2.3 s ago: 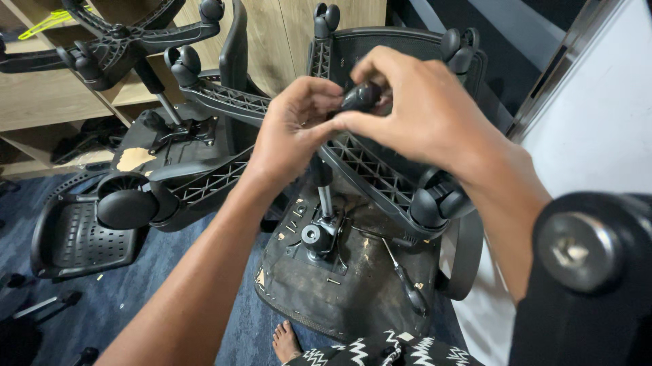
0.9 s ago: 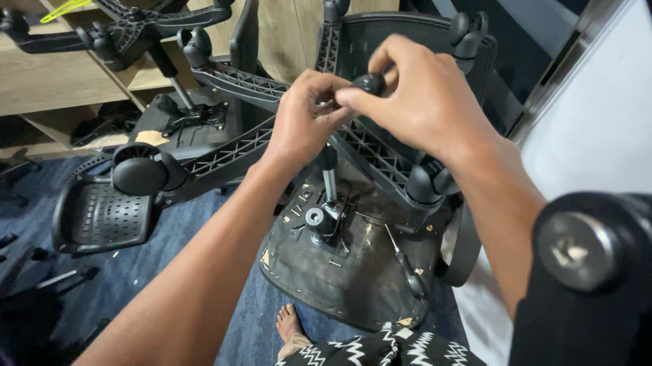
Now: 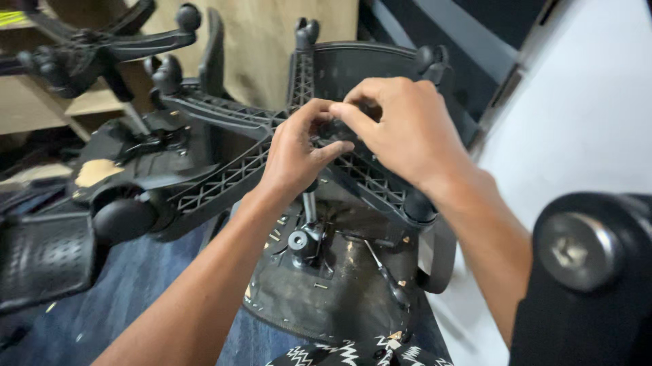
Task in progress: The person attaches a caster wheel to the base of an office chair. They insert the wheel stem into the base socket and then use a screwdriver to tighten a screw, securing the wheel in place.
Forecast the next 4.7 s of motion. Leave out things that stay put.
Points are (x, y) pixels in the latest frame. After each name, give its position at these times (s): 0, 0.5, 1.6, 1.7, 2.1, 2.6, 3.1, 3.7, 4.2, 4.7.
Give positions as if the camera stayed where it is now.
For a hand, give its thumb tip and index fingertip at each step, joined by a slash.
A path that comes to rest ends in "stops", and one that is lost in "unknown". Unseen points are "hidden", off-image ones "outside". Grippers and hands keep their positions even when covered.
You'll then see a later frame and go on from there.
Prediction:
black cylindrical screwdriver handle: (344, 120) (356, 107) (343, 105) (334, 106) (339, 108) (330, 103) (316, 105) (299, 100) (286, 116) (298, 119)
left hand: (347, 151)/(332, 114) (347, 145)/(334, 110) (334, 135)/(329, 117) (333, 126)/(324, 109) (334, 143)/(327, 113) (329, 137)/(320, 111) (327, 132)/(317, 108) (313, 118)/(302, 94) (294, 138)/(281, 106) (289, 134)/(294, 126)
right hand: (338, 111)/(349, 105) (344, 104)/(368, 111) (328, 101)/(360, 126) (326, 110)/(361, 119) (339, 107)/(338, 101) (318, 110)/(336, 100) (297, 114)/(305, 84) (286, 89)/(293, 60) (290, 102)/(293, 87) (308, 100)/(299, 90)

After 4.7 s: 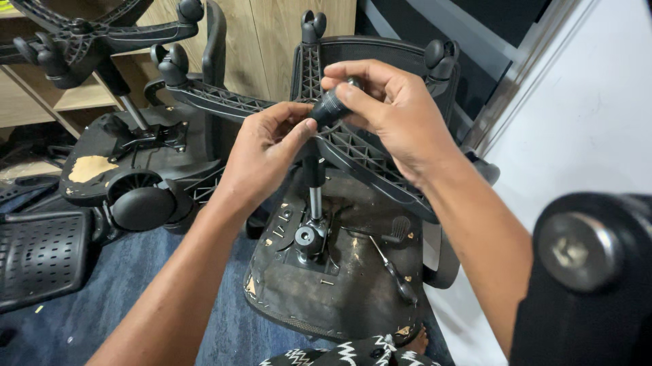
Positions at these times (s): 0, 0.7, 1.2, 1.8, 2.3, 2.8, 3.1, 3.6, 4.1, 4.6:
black cylindrical screwdriver handle: (328, 108) (330, 112) (336, 114) (345, 119) (344, 119) (339, 112) (328, 110) (325, 95) (323, 97) (329, 105)
left hand: (317, 123)/(320, 116) (317, 146)/(304, 117) (327, 148)/(315, 116) (332, 150)/(322, 119) (331, 152)/(318, 123) (323, 143)/(313, 119) (315, 124)/(316, 121) (306, 131)/(303, 115) (308, 131)/(299, 115) (304, 142)/(297, 115)
right hand: (345, 88)/(334, 78) (343, 85)/(347, 97) (353, 85)/(351, 95) (355, 88)/(355, 108) (364, 91)/(358, 103) (354, 91)/(353, 96) (355, 95)/(345, 80) (346, 92)/(337, 76) (341, 87)/(338, 75) (339, 83)/(343, 80)

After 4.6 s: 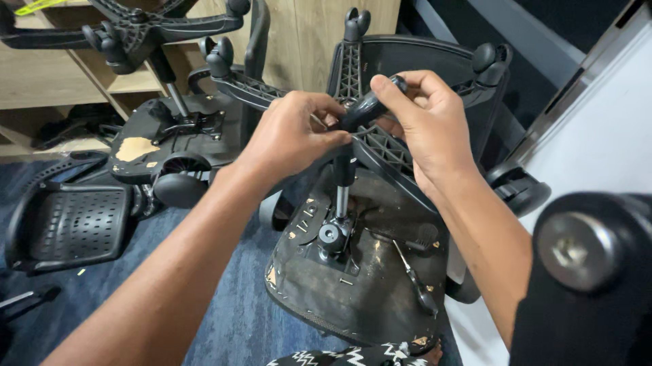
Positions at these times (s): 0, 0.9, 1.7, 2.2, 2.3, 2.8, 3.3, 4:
black cylindrical screwdriver handle: (368, 107) (373, 118) (371, 128) (373, 121) (375, 124) (374, 120) (381, 128) (387, 125)
left hand: (339, 142)/(334, 115) (337, 147)/(337, 126) (333, 166)/(331, 137) (336, 160)/(336, 136) (340, 155)/(341, 129) (352, 159)/(345, 126) (353, 160)/(349, 133) (353, 152)/(353, 130)
right hand: (381, 84)/(385, 82) (386, 92)/(378, 96) (386, 107)/(382, 105) (396, 99)/(390, 96) (393, 101)/(387, 111) (391, 93)/(390, 107) (401, 98)/(395, 115) (402, 96)/(390, 102)

